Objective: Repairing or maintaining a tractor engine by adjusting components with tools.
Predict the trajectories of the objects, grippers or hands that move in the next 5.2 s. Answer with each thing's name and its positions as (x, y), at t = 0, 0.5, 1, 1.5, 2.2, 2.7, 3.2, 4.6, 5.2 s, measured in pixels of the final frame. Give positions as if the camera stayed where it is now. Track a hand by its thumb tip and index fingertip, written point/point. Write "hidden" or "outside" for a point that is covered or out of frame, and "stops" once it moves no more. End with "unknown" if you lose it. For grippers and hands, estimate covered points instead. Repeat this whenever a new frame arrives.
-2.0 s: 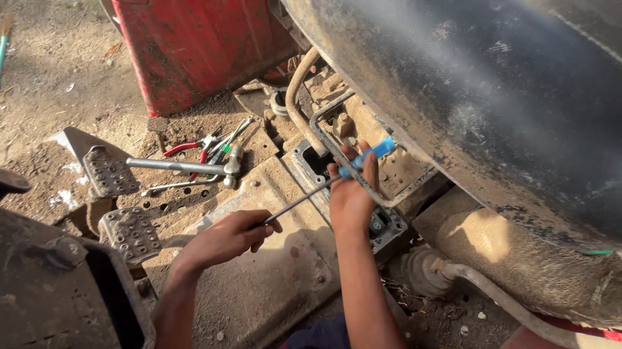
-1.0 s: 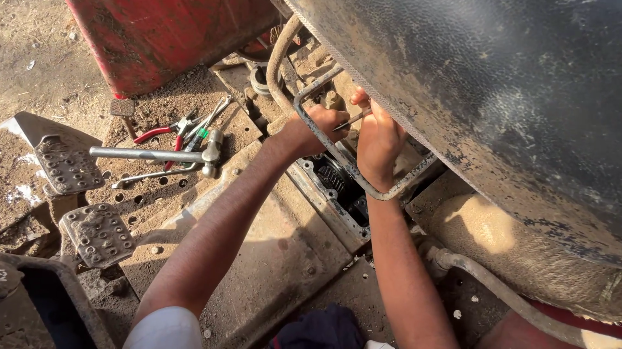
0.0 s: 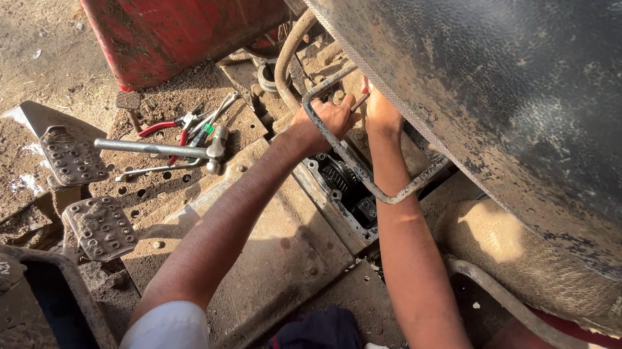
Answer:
blue-handled screwdriver: (362, 100) (373, 118) (374, 120) (383, 140) (364, 112) (343, 71) (318, 134) (244, 178) (256, 152)
left hand: (360, 116)/(347, 108) (364, 134)/(348, 128) (361, 132)/(355, 132) (359, 144)/(346, 137) (369, 124)/(365, 121) (360, 89)/(357, 104) (336, 143)/(337, 150) (267, 175)/(276, 172) (274, 152)/(282, 149)
right hand: (372, 79)/(371, 79) (407, 98)/(396, 101) (433, 97)/(416, 99) (396, 117)/(382, 130) (376, 128)/(392, 105) (346, 150)/(340, 134) (301, 223)/(293, 229) (337, 185)/(327, 184) (332, 185)/(324, 180)

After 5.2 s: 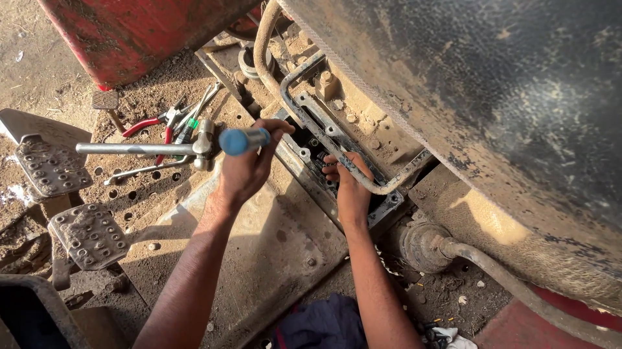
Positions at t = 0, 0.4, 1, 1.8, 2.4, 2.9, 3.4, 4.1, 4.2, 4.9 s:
blue-handled screwdriver: (262, 137) (226, 107) (239, 116) (223, 120) (251, 125) (254, 149) (251, 167) (204, 160) (200, 152) (190, 93)
left hand: (280, 134)/(287, 131) (246, 105)/(256, 105) (270, 117)/(272, 112) (246, 108)/(250, 105) (284, 139)/(277, 115) (265, 137)/(250, 133) (214, 152)/(235, 169) (259, 148)/(260, 142) (257, 140)/(257, 133) (233, 86)/(239, 87)
right hand: (339, 162)/(330, 158) (268, 171)/(261, 156) (163, 92)/(160, 92) (144, 101)/(153, 108) (189, 88)/(188, 96) (195, 132)/(202, 149) (196, 162)/(209, 181) (99, 171)/(121, 179) (94, 165)/(119, 174) (75, 65)/(97, 84)

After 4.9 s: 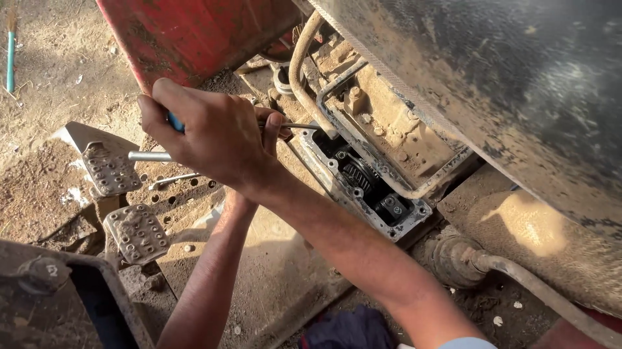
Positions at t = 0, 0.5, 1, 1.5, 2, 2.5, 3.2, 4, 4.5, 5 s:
blue-handled screwdriver: (238, 124) (240, 111) (242, 127) (252, 130) (220, 98) (221, 89) (229, 122) (239, 101) (239, 96) (248, 103)
left hand: (276, 116)/(281, 117) (284, 118)/(289, 120) (273, 115)/(279, 120) (276, 100)/(283, 108) (239, 80)/(249, 86) (241, 64)/(236, 48) (255, 102)/(263, 89) (261, 75)/(274, 86) (267, 72)/(276, 86) (256, 69)/(268, 83)
right hand: (145, 102)/(161, 117) (125, 60)/(146, 81) (137, 92)/(156, 110) (148, 103)/(169, 121) (112, 63)/(127, 72) (113, 49)/(129, 62) (127, 118)/(160, 128) (146, 75)/(168, 86) (138, 63)/(160, 76) (147, 56)/(166, 69)

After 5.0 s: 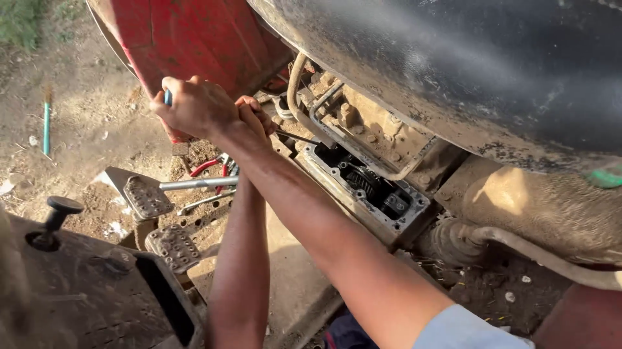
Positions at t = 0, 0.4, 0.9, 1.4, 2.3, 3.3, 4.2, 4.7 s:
blue-handled screwdriver: (237, 120) (242, 121) (226, 117) (247, 145) (243, 156) (277, 157) (252, 160) (269, 191)
left hand: (242, 93)/(253, 103) (237, 88)/(246, 96) (235, 95)/(246, 105) (258, 119)/(266, 127) (253, 131)/(256, 129) (266, 135)/(270, 123) (242, 187)/(248, 179) (233, 198)/(239, 193)
right hand: (154, 90)/(169, 99) (154, 89)/(169, 99) (147, 96)/(161, 103) (179, 142)/(195, 149) (168, 160)/(185, 162) (208, 163)/(216, 172) (181, 160)/(191, 171) (221, 199)/(223, 207)

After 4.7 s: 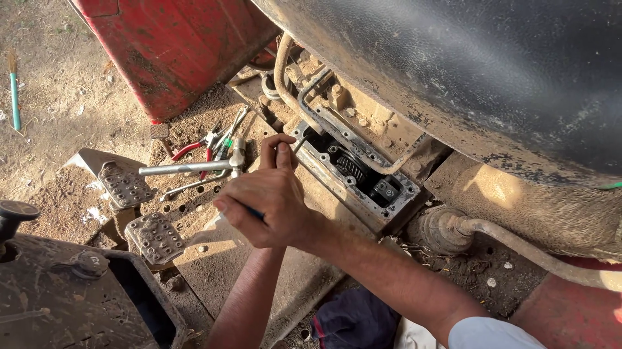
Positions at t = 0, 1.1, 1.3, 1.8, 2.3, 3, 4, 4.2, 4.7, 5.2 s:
blue-handled screwdriver: (275, 184) (251, 161) (236, 154) (223, 144) (219, 146) (288, 144) (299, 180) (309, 174) (285, 160) (274, 161)
left hand: (236, 190)/(242, 184) (257, 123)/(266, 123) (248, 120)/(256, 123) (228, 116)/(240, 117) (228, 115)/(240, 118) (273, 136)/(282, 132) (285, 176)/(304, 172) (317, 153)/(318, 164) (290, 142)/(312, 155) (300, 140)/(307, 154)
right hand: (224, 197)/(227, 205) (178, 168)/(185, 172) (155, 151)/(167, 163) (131, 132)/(149, 148) (125, 130)/(140, 147) (245, 115)/(249, 134) (257, 184)/(249, 188) (278, 177)/(265, 176) (239, 172)/(220, 167) (218, 171)/(220, 180)

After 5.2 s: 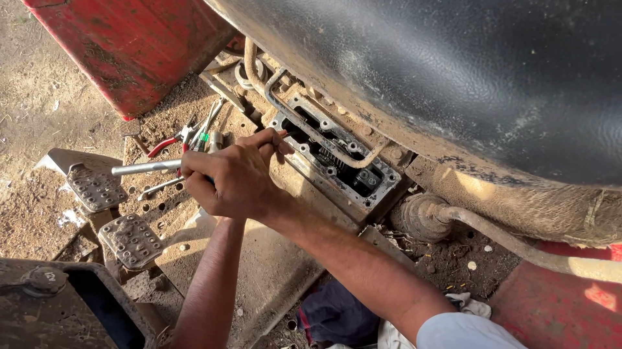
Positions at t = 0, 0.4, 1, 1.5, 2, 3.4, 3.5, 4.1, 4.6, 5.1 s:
blue-handled screwdriver: (251, 161) (249, 166) (291, 176) (285, 173) (286, 170) outside outside outside outside outside
dark navy cloth: (337, 311) (337, 311) (337, 311) (337, 311) (337, 311) (337, 311) (337, 311) (367, 329) outside outside
left hand: (276, 137)/(286, 151) (255, 153)/(268, 164) (286, 171)/(306, 159) (293, 162)/(309, 172) (302, 157)/(312, 162) (324, 267)/(320, 243) (328, 289)/(327, 267) (351, 334)/(342, 317) outside/(353, 327) outside
right hand: (193, 175)/(196, 184) (190, 177)/(193, 186) (251, 196)/(242, 204) (250, 204)/(244, 209) (258, 197)/(250, 203) outside outside outside outside outside

